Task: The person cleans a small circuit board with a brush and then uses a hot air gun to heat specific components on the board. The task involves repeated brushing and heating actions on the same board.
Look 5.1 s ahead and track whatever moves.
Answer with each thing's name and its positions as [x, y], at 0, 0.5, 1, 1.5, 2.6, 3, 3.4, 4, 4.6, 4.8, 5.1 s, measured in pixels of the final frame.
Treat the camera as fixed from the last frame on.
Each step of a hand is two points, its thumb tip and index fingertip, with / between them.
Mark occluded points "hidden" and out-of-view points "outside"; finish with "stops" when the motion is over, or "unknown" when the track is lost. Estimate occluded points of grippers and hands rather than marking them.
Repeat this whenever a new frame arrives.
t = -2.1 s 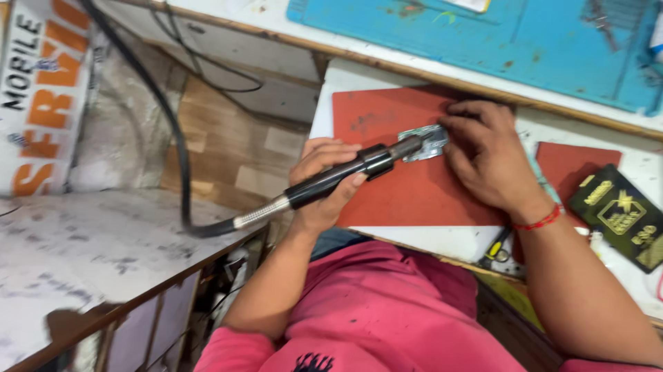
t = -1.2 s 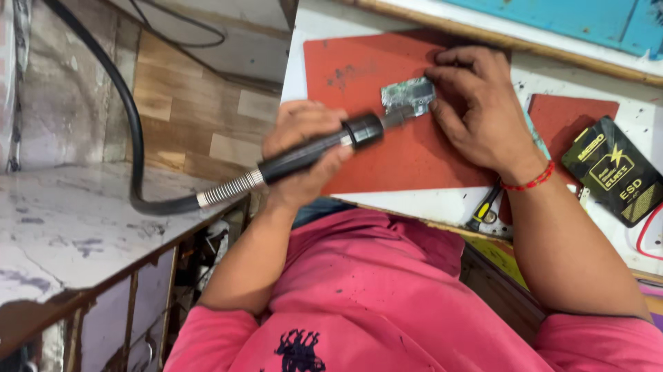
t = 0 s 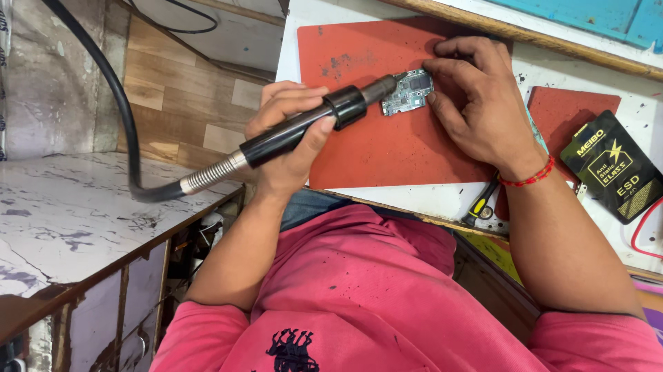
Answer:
black hot air gun: [304, 127] [315, 143] [307, 146] [298, 132] [315, 134] [323, 140] [312, 144] [311, 144] [295, 130] [308, 140] [308, 129]
left hand: [338, 127]/[326, 108] [344, 135]/[330, 112] [334, 132]/[323, 115] [336, 131]/[320, 112] [354, 138]/[336, 113] [354, 139]/[336, 116] [341, 136]/[327, 118] [334, 134]/[318, 114] [330, 128]/[315, 114] [336, 135]/[320, 117] [345, 139]/[325, 113]
right hand: [433, 96]/[432, 70] [434, 95]/[433, 66] [419, 118]/[418, 71] [437, 105]/[430, 64] [437, 105]/[435, 72] [437, 105]/[434, 74] [438, 100]/[437, 73] [437, 97]/[438, 69] [429, 108]/[427, 67] [435, 109]/[431, 66] [439, 101]/[436, 70]

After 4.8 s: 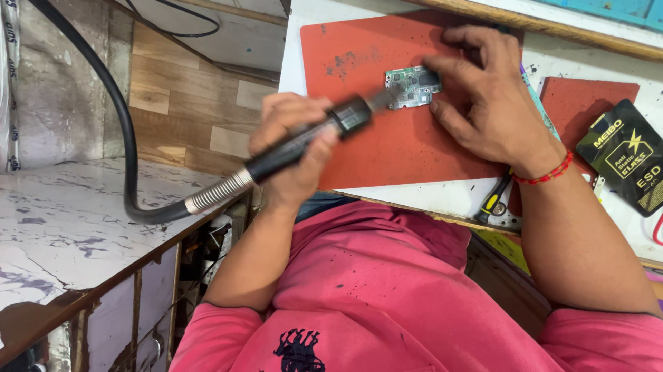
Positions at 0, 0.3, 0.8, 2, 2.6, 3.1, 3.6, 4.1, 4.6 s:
black hot air gun: [309, 139] [309, 129] [322, 142] [302, 138] [314, 148] [316, 145] [315, 133] [305, 131] [311, 130]
left hand: [338, 134]/[321, 116] [347, 137]/[326, 112] [353, 141]/[334, 115] [327, 128]/[316, 114] [338, 140]/[323, 121] [341, 135]/[326, 116] [346, 132]/[330, 111] [338, 129]/[324, 114] [347, 135]/[330, 115]

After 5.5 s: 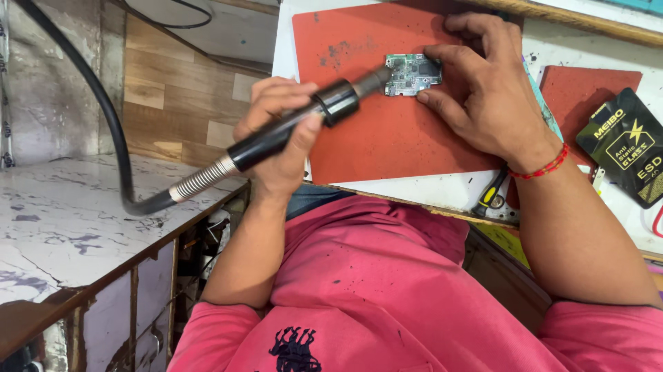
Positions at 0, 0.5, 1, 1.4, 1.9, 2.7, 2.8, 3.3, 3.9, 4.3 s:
black hot air gun: [294, 125] [311, 136] [312, 142] [279, 126] [281, 130] [296, 132] [293, 133] [311, 148] [292, 120] [307, 140]
left hand: [326, 122]/[312, 105] [335, 127]/[319, 109] [337, 132]/[320, 111] [304, 115]/[292, 105] [307, 119]/[297, 109] [323, 123]/[311, 108] [321, 122]/[309, 107] [337, 137]/[318, 115] [331, 129]/[312, 106] [336, 133]/[317, 111]
right hand: [425, 99]/[429, 54] [434, 100]/[429, 59] [438, 87]/[432, 56] [438, 88]/[435, 57] [439, 87]/[436, 58] [458, 216]/[463, 196] [457, 225]/[462, 206] [457, 121]/[462, 87] [437, 89]/[435, 58] [434, 87]/[431, 53]

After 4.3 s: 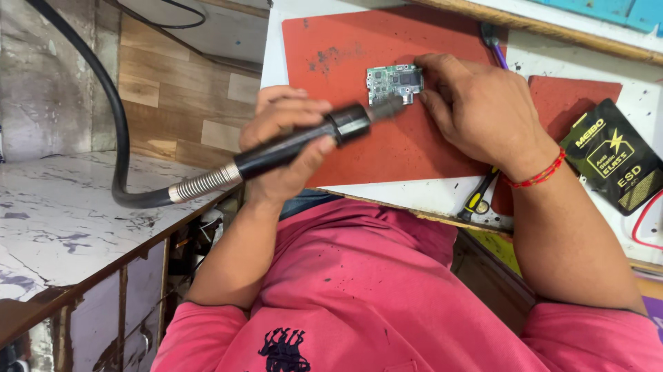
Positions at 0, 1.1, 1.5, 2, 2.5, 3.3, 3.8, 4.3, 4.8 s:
black hot air gun: [302, 143] [303, 145] [307, 137] [298, 139] [304, 141] [292, 128] [293, 139] [298, 139] [294, 134]

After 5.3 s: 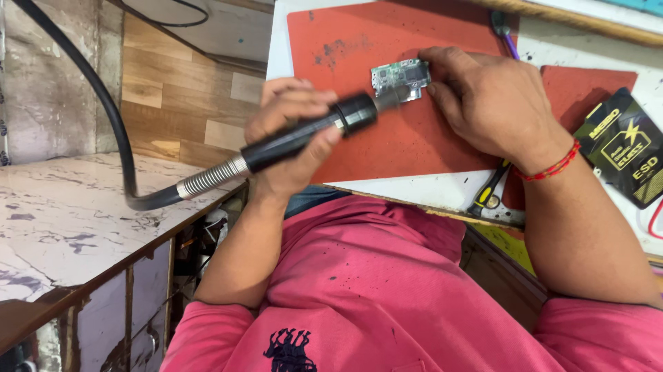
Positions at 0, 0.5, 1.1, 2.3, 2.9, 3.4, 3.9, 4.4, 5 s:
black hot air gun: [309, 133] [310, 134] [295, 121] [292, 123] [303, 125] [297, 133] [304, 136] [293, 127] [305, 134]
left hand: [337, 124]/[319, 107] [336, 122]/[320, 107] [330, 119]/[316, 105] [321, 118]/[309, 107] [328, 119]/[315, 109] [317, 121]/[302, 108] [328, 121]/[311, 107] [325, 121]/[311, 105] [329, 122]/[316, 107]
right hand: [433, 88]/[429, 57] [431, 88]/[427, 55] [431, 89]/[424, 57] [433, 94]/[428, 61] [521, 197]/[572, 73] [445, 106]/[443, 46] [431, 96]/[428, 61] [431, 90]/[430, 55] [425, 93]/[420, 55]

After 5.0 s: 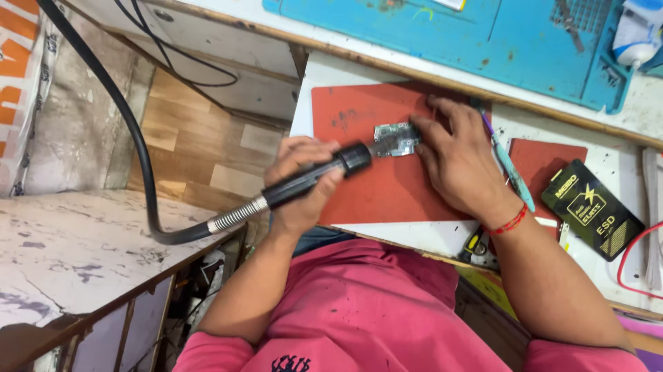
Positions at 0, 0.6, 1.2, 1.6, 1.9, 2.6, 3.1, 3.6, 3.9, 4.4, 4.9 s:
black hot air gun: [317, 176] [309, 170] [319, 184] [298, 166] [310, 181] [314, 174] [315, 178] [317, 177] [321, 181] [316, 178] [317, 175]

